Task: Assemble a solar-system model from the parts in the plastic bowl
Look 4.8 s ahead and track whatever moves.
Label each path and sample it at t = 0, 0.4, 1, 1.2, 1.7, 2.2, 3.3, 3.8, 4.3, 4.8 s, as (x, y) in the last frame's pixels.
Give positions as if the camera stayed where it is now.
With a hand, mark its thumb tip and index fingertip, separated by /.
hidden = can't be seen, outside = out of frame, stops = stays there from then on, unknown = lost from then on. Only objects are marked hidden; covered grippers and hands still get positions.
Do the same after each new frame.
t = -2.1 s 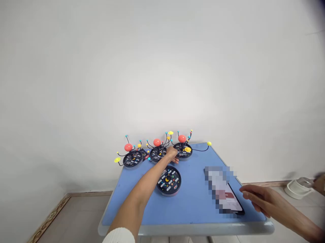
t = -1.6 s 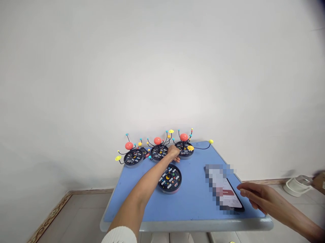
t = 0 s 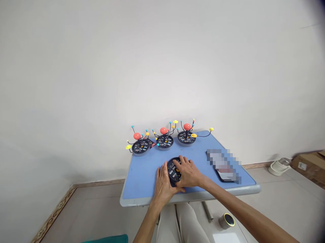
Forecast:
black round printed lid base: (176, 171) (177, 171) (181, 159) (175, 157) (151, 175) stops
clear plastic bowl of parts: (176, 178) (177, 178) (181, 174) (181, 175) (180, 173) (180, 173) (179, 173) (180, 173) (183, 179) (155, 206)
red sun hemisphere: hidden hidden (176, 169) (176, 171) (176, 169) (176, 169) (177, 164) (184, 158) (179, 173) (151, 198)
left hand: (183, 189)/(167, 161) (181, 186)/(166, 162) (183, 188)/(168, 163) (183, 187)/(172, 165) (161, 209)/(165, 202) (167, 202)/(170, 192) (180, 185)/(180, 180) (179, 186)/(180, 180) (180, 188)/(182, 190) (147, 229)/(152, 227)
right hand: (179, 185)/(174, 162) (177, 180)/(173, 160) (179, 165)/(176, 154) (169, 166)/(169, 148) (145, 193)/(147, 166) (183, 178)/(178, 159) (179, 166)/(178, 165) (184, 160)/(181, 156) (179, 164)/(175, 159) (161, 167)/(158, 165)

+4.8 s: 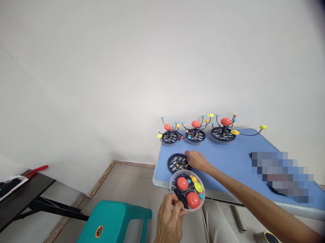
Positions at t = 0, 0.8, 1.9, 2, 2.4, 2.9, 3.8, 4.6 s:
black round printed lid base: (179, 164) (213, 166) stops
clear plastic bowl of parts: (187, 191) (184, 169) (182, 166) stops
red sun hemisphere: (182, 183) (181, 165) hidden hidden (181, 162) stops
short black center post: hidden hidden hidden hidden hidden (228, 175) (217, 156) (213, 161)
left hand: (179, 207)/(184, 207) (179, 181)/(183, 175) (176, 178)/(174, 168) (177, 179)/(174, 168) (189, 175)/(194, 173) (225, 178)/(229, 178) (208, 172)/(208, 166) (217, 173)/(204, 157)
right hand: (190, 158)/(186, 156) (229, 159)/(223, 158) (180, 167)/(178, 169) (181, 164)/(179, 168) (200, 170)/(196, 173) (225, 178)/(221, 179) (215, 156)/(216, 160) (213, 162)/(213, 166)

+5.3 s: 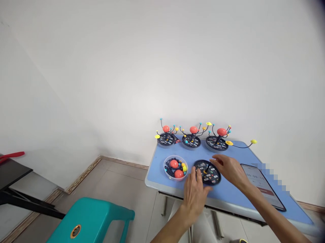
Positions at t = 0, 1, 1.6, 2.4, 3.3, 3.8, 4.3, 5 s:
straight black connector arm: hidden hidden (164, 161) (173, 158) (186, 157) (193, 176) (196, 180) (192, 178)
curved black rod: hidden hidden (168, 161) (185, 154) (214, 154) (234, 173) (238, 181) (233, 178)
left hand: (208, 187)/(200, 170) (169, 173)/(172, 170) (160, 158)/(161, 158) (174, 157)/(173, 155) (185, 154)/(183, 152) (187, 175)/(188, 173) (189, 183)/(185, 176) (188, 179)/(183, 175)
right hand: (210, 159)/(209, 161) (173, 166)/(172, 167) (170, 163)/(171, 168) (192, 161)/(197, 166) (211, 163)/(212, 169) (218, 174)/(214, 176) (223, 180)/(218, 182) (222, 177)/(217, 179)

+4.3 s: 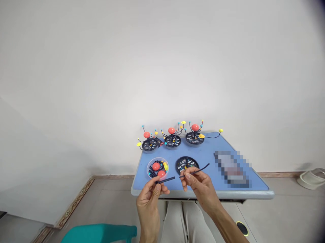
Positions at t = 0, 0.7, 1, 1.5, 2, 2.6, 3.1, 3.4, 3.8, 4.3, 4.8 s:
straight black connector arm: (167, 180) (165, 177) (164, 178) (166, 179) (170, 178) (171, 176) (171, 176) (172, 177) (176, 183) (190, 155) (190, 156)
curved black rod: (198, 171) (193, 168) (184, 168) (186, 168) (191, 166) (193, 164) (192, 164) (190, 164) (195, 175) (204, 146) (201, 147)
left hand: (159, 183)/(158, 177) (159, 180)/(158, 177) (158, 180)/(158, 177) (163, 182)/(163, 179) (164, 180)/(163, 177) (165, 178)/(165, 176) (165, 177)/(164, 176) (166, 179)/(165, 176) (173, 182)/(173, 182) (188, 159)/(190, 156) (188, 159)/(190, 156)
right hand: (186, 173)/(184, 176) (185, 171)/(183, 174) (181, 172)/(178, 174) (184, 173)/(182, 175) (186, 172)/(183, 175) (186, 170)/(183, 173) (185, 172)/(182, 175) (184, 171)/(182, 175) (187, 178)/(187, 182) (195, 150)/(197, 154) (192, 151)/(196, 155)

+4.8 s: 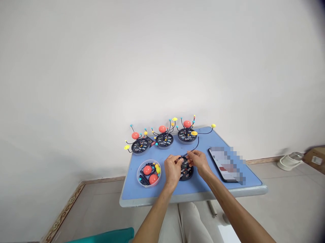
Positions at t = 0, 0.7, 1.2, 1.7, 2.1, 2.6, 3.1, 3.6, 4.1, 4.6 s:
straight black connector arm: (183, 157) (179, 158) (180, 157) (181, 160) (182, 165) (184, 164) stops
curved black rod: hidden hidden hidden hidden hidden hidden hidden (161, 160) (191, 196) (203, 191)
left hand: (181, 160)/(183, 157) (181, 159)/(184, 159) (182, 160)/(185, 163) (180, 162)/(184, 166) (180, 168)/(183, 169) (173, 171)/(174, 165) (134, 189)/(140, 191) (138, 178)/(143, 177) (143, 179)/(146, 183) (143, 177)/(144, 181)
right hand: (185, 151)/(189, 155) (182, 153)/(185, 153) (182, 155)/(183, 157) (182, 156)/(184, 165) (186, 163)/(183, 165) (187, 158)/(185, 155) (152, 168)/(150, 170) (161, 164)/(165, 171) (191, 201)/(190, 200) (200, 195)/(199, 200)

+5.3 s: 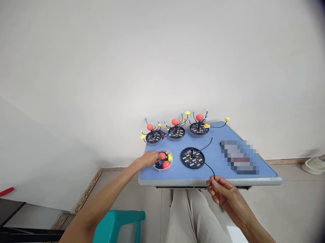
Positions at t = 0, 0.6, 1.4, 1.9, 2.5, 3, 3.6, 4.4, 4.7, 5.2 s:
curved black rod: (214, 175) (194, 161) (221, 161) (231, 175) (230, 178) (222, 176) (220, 169) (218, 156) (218, 157) (216, 158)
straight black connector arm: hidden (169, 165) (183, 171) (188, 175) (186, 176) (186, 176) (193, 171) (199, 150) (199, 151) (199, 155)
left hand: (157, 161)/(156, 164) (164, 165)/(167, 161) (176, 170)/(173, 166) (178, 175)/(176, 169) (178, 175)/(174, 170) (178, 176)/(176, 170) (187, 170)/(186, 169) (192, 148)/(197, 147) (193, 149)/(197, 149) (194, 151)/(195, 156)
right hand: (212, 179)/(210, 182) (193, 166)/(192, 169) (214, 163)/(211, 166) (222, 176)/(218, 178) (221, 178)/(218, 181) (215, 175)/(213, 179) (211, 170)/(208, 172) (205, 151)/(205, 153) (206, 151)/(205, 153) (204, 152)/(205, 155)

